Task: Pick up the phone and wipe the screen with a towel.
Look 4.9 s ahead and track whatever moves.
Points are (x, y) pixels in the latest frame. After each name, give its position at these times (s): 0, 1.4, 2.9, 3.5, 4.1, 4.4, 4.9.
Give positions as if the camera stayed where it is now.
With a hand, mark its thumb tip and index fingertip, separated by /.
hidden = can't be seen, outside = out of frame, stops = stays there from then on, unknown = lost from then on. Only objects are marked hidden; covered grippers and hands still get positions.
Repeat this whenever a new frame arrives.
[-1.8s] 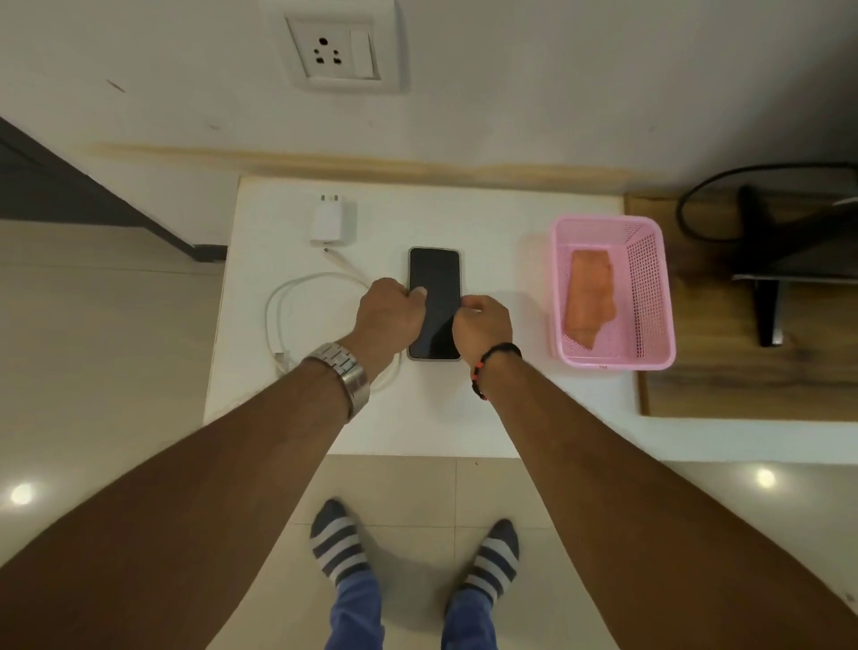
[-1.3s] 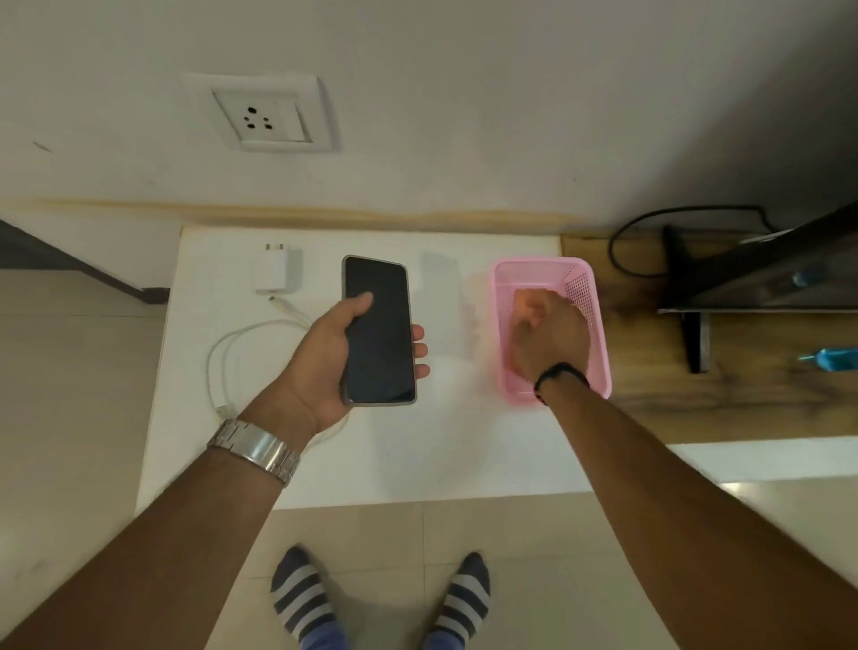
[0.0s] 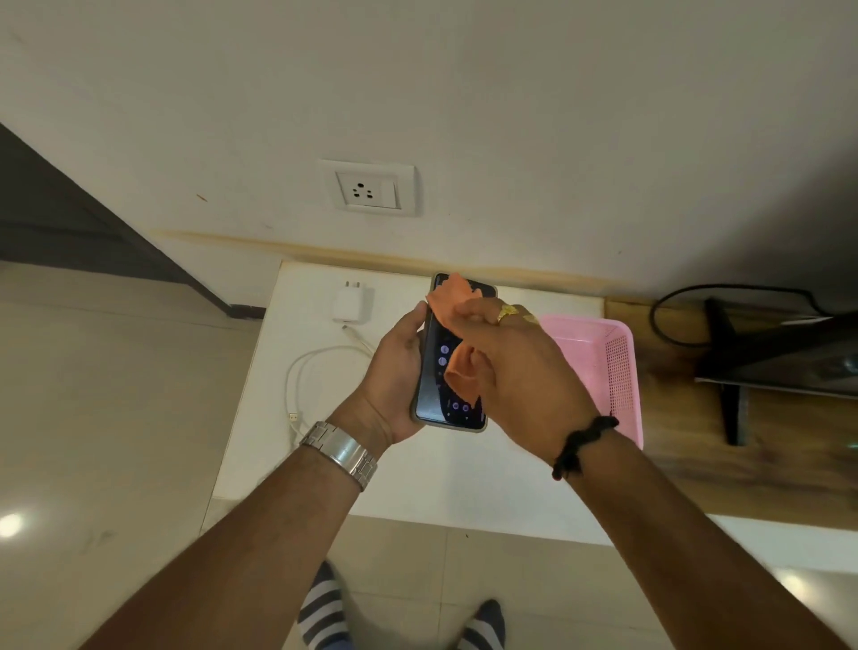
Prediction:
black smartphone: (445, 352) (444, 353) (439, 360) (448, 337) (450, 370) (456, 388) (445, 373)
small orange cloth: (459, 335) (421, 346) (458, 325) (424, 385) (432, 348) (454, 323) (416, 375)
left hand: (425, 304)/(479, 321) (424, 320)/(452, 336) (423, 322)/(464, 329) (429, 308)/(465, 321) (425, 333)/(461, 353) (390, 322)/(480, 355) (366, 314)/(460, 339)
right hand: (470, 361)/(442, 300) (438, 362)/(422, 341) (473, 336)/(457, 325) (447, 431)/(424, 410) (439, 367)/(429, 354) (464, 327)/(455, 319) (416, 404)/(407, 382)

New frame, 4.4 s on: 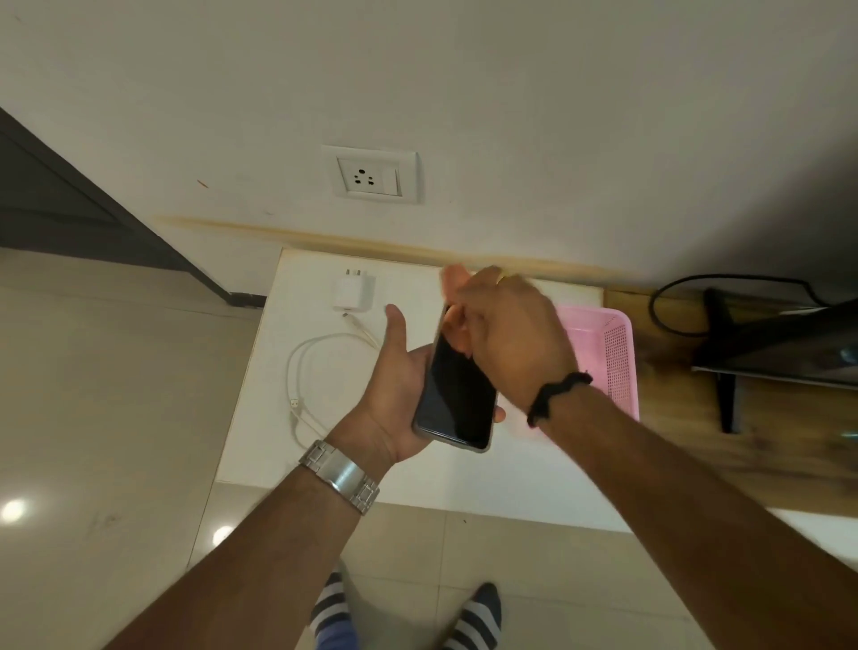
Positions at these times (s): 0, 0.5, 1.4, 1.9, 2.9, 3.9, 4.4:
black smartphone: (457, 374) (447, 359) (452, 366) (449, 347) (456, 385) (458, 385) (454, 361)
small orange cloth: (456, 308) (418, 360) (446, 332) (449, 339) (450, 335) (438, 348) (481, 313)
left hand: (392, 308)/(481, 341) (368, 300)/(462, 326) (387, 301)/(476, 334) (367, 291)/(464, 324) (381, 303)/(484, 336) (375, 302)/(491, 334) (372, 285)/(486, 321)
right hand: (466, 313)/(457, 305) (418, 389)/(409, 367) (448, 358)/(437, 328) (459, 369)/(442, 343) (455, 349)/(450, 337) (448, 370)/(436, 350) (497, 316)/(482, 313)

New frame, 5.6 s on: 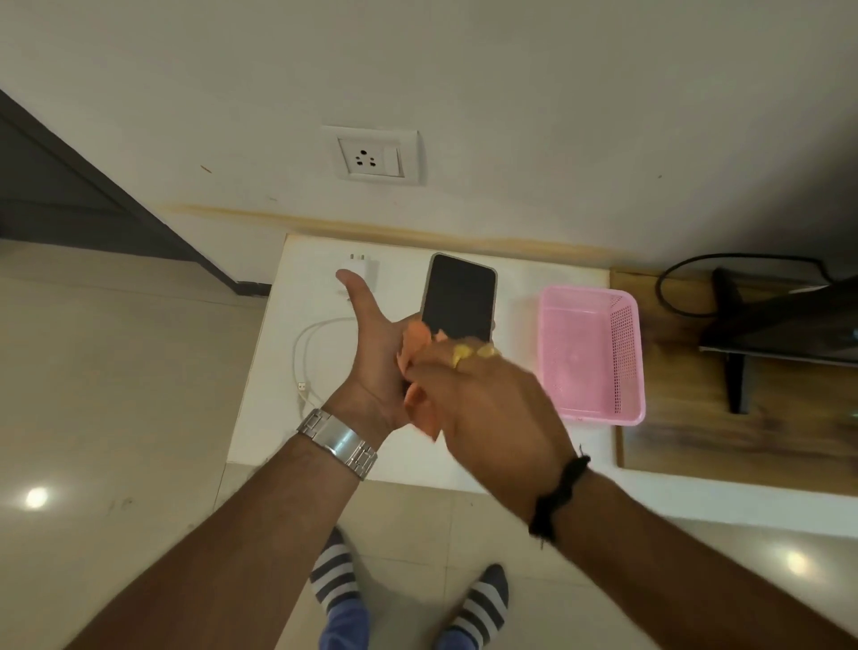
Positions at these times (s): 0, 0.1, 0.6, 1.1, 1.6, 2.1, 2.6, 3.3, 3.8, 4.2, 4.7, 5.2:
black smartphone: (456, 324) (462, 328) (458, 355) (461, 341) (470, 366) (468, 358) (456, 331) (468, 322) (461, 361) (458, 345) (457, 336) (457, 335)
small orange cloth: (417, 371) (421, 367) (483, 320) (459, 353) (448, 360) (479, 292) (438, 372) (438, 354) (454, 321) (462, 315) (486, 307) (465, 426)
left hand: (350, 270)/(432, 332) (357, 277)/(455, 332) (363, 283)/(487, 313) (371, 273)/(489, 316) (382, 293)/(480, 345) (387, 279)/(503, 311) (367, 269)/(479, 308) (381, 265)/(456, 327) (386, 276)/(496, 316) (383, 265)/(489, 311) (385, 267)/(485, 300) (455, 326)/(462, 324)
right hand: (433, 394)/(413, 383) (449, 404)/(422, 382) (500, 328)/(479, 312) (468, 368)/(453, 353) (464, 381)/(442, 365) (484, 290)/(470, 282) (455, 417)/(437, 387) (443, 378)/(430, 368) (466, 330)/(450, 326) (471, 337)/(455, 328) (495, 310)/(482, 296) (471, 419)/(461, 414)

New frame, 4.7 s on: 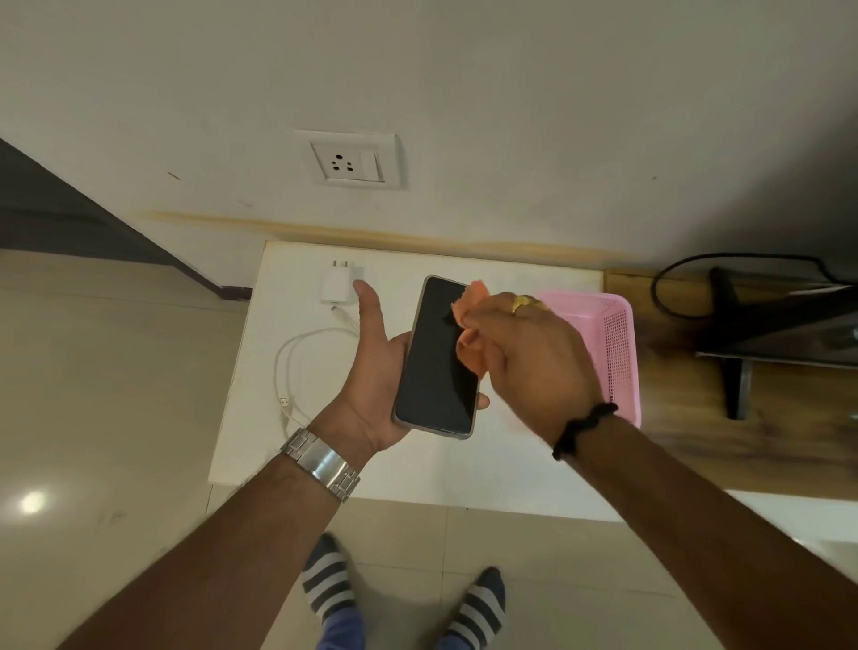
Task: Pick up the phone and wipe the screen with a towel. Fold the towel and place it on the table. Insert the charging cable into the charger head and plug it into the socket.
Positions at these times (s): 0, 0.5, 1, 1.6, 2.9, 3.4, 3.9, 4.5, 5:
small orange cloth: (471, 327) (450, 454) (473, 438) (481, 404) (496, 364) (497, 361) (469, 353) stops
white charger head: (338, 283) (338, 283) (338, 283) (338, 283) (338, 283) (338, 283) (338, 283) (332, 285) (273, 281)
left hand: (362, 285)/(471, 315) (442, 338)/(450, 335) (442, 350)/(423, 361) (474, 380)/(469, 384) (496, 334)/(499, 336) (477, 346)/(501, 333) (386, 291)/(393, 294) (322, 279)/(321, 290) (272, 272)/(270, 281)
right hand: (481, 330)/(467, 313) (457, 446)/(447, 440) (482, 436)/(472, 429) (489, 407)/(491, 389) (476, 395)/(484, 380) (458, 412)/(479, 368) (440, 366)/(436, 350) (351, 286)/(345, 288) (277, 361)/(283, 367)

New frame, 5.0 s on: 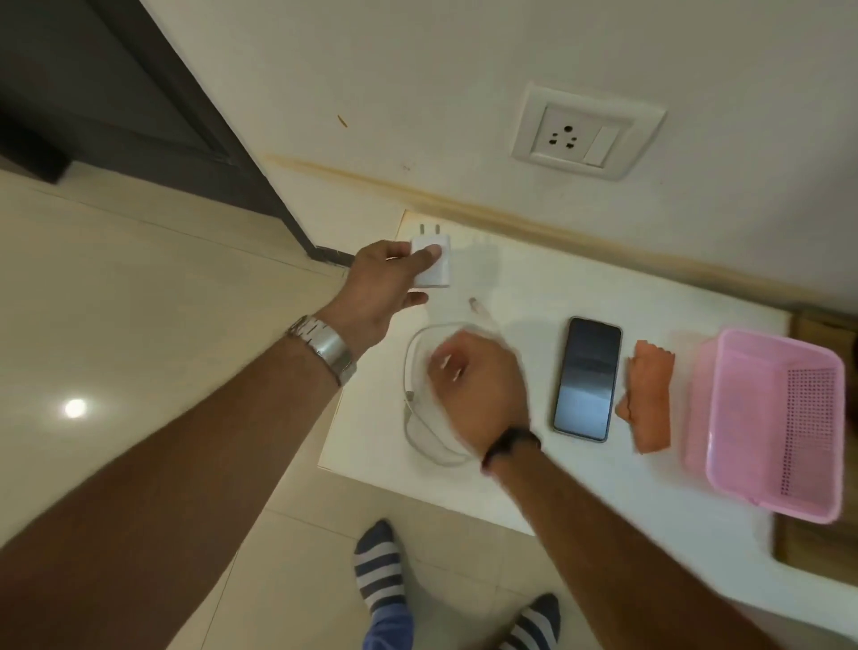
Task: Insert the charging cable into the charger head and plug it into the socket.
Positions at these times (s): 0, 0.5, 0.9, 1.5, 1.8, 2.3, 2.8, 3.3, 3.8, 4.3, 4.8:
white charger head: (430, 260) (410, 279) (447, 278) (500, 281) (501, 274) (509, 276) (537, 256) (555, 182) (551, 173) (555, 165) (554, 166)
white charging cable: (418, 432) (513, 399) (446, 447) (477, 453) (480, 451) (480, 450) (482, 451) (465, 434) (463, 431) (466, 433) (460, 440)
left hand: (436, 251)/(422, 259) (409, 270)/(409, 276) (442, 260)/(448, 271) (493, 261)/(504, 273) (500, 256)/(503, 269) (507, 265)/(511, 268) (542, 244)/(530, 247) (540, 204)/(527, 201) (536, 194)/(525, 190) (539, 170)/(529, 179) (461, 331)/(461, 343)
right hand: (435, 356)/(439, 363) (393, 443)/(400, 445) (510, 347)/(480, 360) (541, 344)/(515, 369) (547, 337)/(517, 361) (549, 323)/(513, 345) (585, 267)/(549, 264) (557, 207)/(549, 202) (554, 199)/(550, 194) (552, 185)/(547, 184) (559, 369)/(556, 372)

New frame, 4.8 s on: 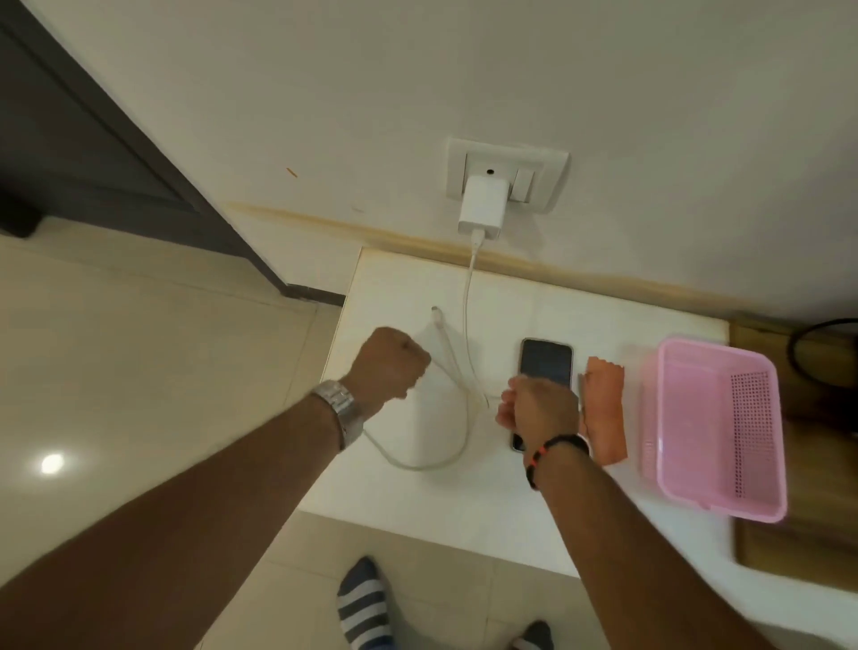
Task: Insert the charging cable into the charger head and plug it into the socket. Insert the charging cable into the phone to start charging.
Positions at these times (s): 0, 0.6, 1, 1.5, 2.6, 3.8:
black smartphone: (544, 373) (544, 373) (544, 373) (544, 373) (570, 417) (584, 407)
white charging cable: (422, 468) (374, 345) (352, 347) (337, 403) (347, 411) (367, 430)
left hand: (418, 361)/(420, 372) (447, 392)/(451, 404) (425, 447)/(437, 427) (480, 405)/(491, 374) (518, 383)/(519, 400) (512, 358)/(519, 370)
right hand: (514, 391)/(510, 394) (440, 414)/(438, 426) (403, 430)/(410, 399) (550, 468)/(521, 457) (592, 447)/(573, 432) (542, 442)/(526, 461)

